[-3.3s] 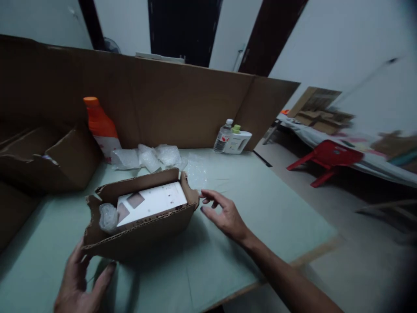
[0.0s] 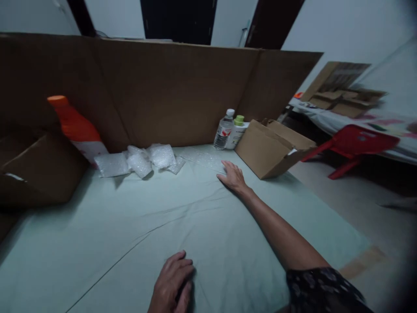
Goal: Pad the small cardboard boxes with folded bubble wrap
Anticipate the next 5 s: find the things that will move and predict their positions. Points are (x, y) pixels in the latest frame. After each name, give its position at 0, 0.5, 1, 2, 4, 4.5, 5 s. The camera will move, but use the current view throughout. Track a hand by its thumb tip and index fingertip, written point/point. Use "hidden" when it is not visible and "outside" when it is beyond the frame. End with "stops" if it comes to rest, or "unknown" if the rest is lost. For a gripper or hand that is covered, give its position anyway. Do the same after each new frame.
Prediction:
small cardboard box with purple and white packs: (42, 171) (42, 171) (41, 166) hidden (134, 212) (124, 196) (118, 200)
wide bubble wrap sheet: (112, 164) (112, 164) (112, 164) (112, 164) hidden (53, 227) outside
narrow bubble wrap strip: (203, 160) (173, 171) (171, 169) (155, 179) hidden hidden hidden
left hand: (185, 280)/(196, 269) (170, 278)/(180, 262) (31, 159)/(24, 150) unknown
right hand: (221, 173)/(221, 163) (163, 181)/(159, 179) (164, 183)/(161, 179) (132, 225)/(121, 210) (176, 221)/(171, 215) (163, 214)/(161, 201) (108, 306)/(116, 239)

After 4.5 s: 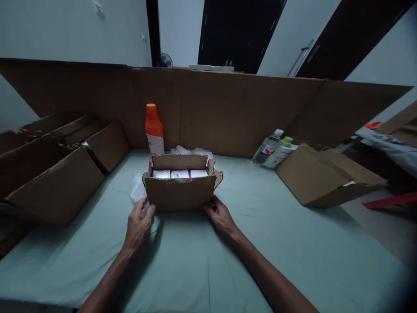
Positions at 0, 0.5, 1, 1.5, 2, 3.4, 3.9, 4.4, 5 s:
wide bubble wrap sheet: (137, 189) (120, 271) (156, 270) (176, 265) (177, 262) (177, 255) (179, 254) (178, 254) (181, 228)
left hand: (152, 204)/(149, 197) (70, 258)/(76, 254) (113, 267)/(116, 263) (147, 245)/(153, 229) (140, 273)/(149, 248) (145, 251)/(146, 239) (160, 266)/(170, 249) (149, 253)/(148, 252) (141, 242)/(154, 234)
right hand: (206, 206)/(203, 196) (172, 251)/(171, 212) (185, 266)/(189, 266) (210, 272)/(206, 257) (210, 268)/(206, 243) (205, 247)/(204, 234) (199, 264)/(190, 248) (202, 249)/(203, 247) (218, 238)/(205, 231)

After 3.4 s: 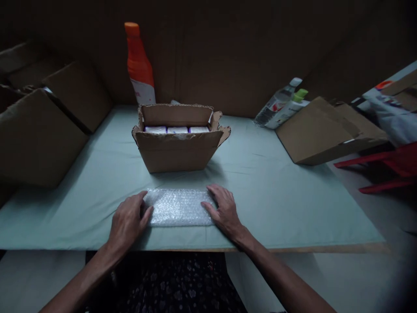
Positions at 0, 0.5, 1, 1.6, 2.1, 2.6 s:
wide bubble wrap sheet: (179, 207) (181, 206) (180, 206) (186, 183) (182, 130) (188, 128)
left hand: (148, 206)/(147, 195) (164, 216)/(172, 203) (152, 206)/(151, 206) (142, 198)/(157, 190) (173, 116)/(151, 136) (175, 122)/(159, 141)
right hand: (206, 200)/(205, 189) (199, 213)/(192, 201) (203, 201)/(203, 199) (224, 191)/(211, 185) (210, 128)/(200, 131) (197, 116)/(201, 127)

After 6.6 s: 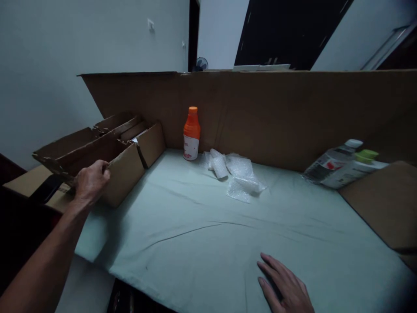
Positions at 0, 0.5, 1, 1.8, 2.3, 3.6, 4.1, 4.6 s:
small cardboard box with red snack packets: (111, 172) (193, 228) (195, 228) (200, 185) (200, 185) (200, 185) (205, 187) (217, 174)
narrow bubble wrap strip: (244, 189) (244, 189) (244, 189) (247, 190) (244, 191) (243, 275) (237, 295) (237, 295)
left hand: (109, 167)/(108, 164) (156, 256)/(169, 257) (162, 248)/(152, 246) (184, 208)/(177, 199) (186, 219)/(171, 204) (223, 300)/(232, 306) (183, 210)/(172, 194) (191, 205)/(184, 193)
right hand: (262, 277)/(257, 261) (249, 282)/(246, 255) (233, 291)/(238, 244) (252, 199)/(248, 194) (251, 205)/(248, 199) (287, 293)/(280, 293) (227, 217)/(230, 197) (256, 228)/(252, 208)

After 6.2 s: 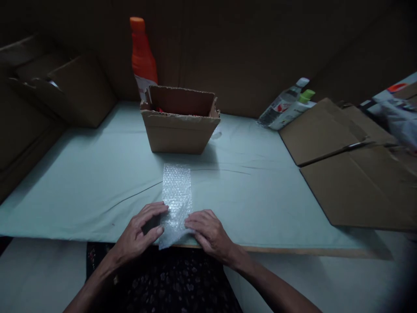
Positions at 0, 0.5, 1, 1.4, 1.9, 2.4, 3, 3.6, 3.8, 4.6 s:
small cardboard box with red snack packets: (180, 122) (180, 122) (180, 122) (180, 122) (180, 122) (180, 122) (185, 119) (174, 170) (172, 169) (167, 154)
narrow bubble wrap strip: (177, 205) (178, 195) (174, 194) (173, 195) (170, 198) (173, 214) (210, 177) (184, 158) (177, 183) (180, 168)
left hand: (161, 227)/(169, 212) (165, 209)/(166, 193) (165, 212)/(170, 199) (168, 214)/(172, 200) (163, 205)/(159, 191) (165, 207)/(158, 186) (169, 119)/(173, 120) (147, 205)/(161, 200) (148, 201)/(162, 197) (151, 178)/(141, 170)
right hand: (192, 230)/(183, 230) (194, 214)/(190, 203) (188, 206)/(182, 201) (182, 210)/(177, 205) (178, 209)/(174, 203) (175, 219)/(172, 197) (212, 173)/(211, 175) (196, 151)/(194, 161) (181, 172)/(188, 180) (201, 179)/(199, 170)

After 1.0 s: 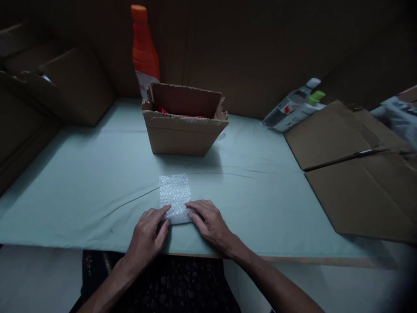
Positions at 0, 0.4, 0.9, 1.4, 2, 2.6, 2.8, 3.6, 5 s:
small cardboard box with red snack packets: (184, 122) (184, 122) (184, 122) (184, 122) (190, 120) (177, 177) (175, 177) (170, 158) (275, 159)
narrow bubble wrap strip: (175, 199) (174, 200) (171, 203) (174, 221) (214, 183) (189, 167) (179, 190) (182, 172) hidden
left hand: (167, 220)/(172, 206) (169, 221)/(174, 207) (164, 212)/(160, 196) (166, 215)/(159, 192) (173, 121)/(177, 122) (148, 217)/(164, 212) (150, 213)/(165, 209) (152, 184)/(142, 174) (193, 202)/(184, 181)
right hand: (190, 214)/(184, 208) (184, 218)/(179, 212) (180, 216)/(175, 209) (177, 228)/(174, 203) (218, 181)/(217, 182) (205, 162)/(202, 173) (185, 179)/(193, 189) (205, 185)/(203, 175) (272, 187)/(315, 170)

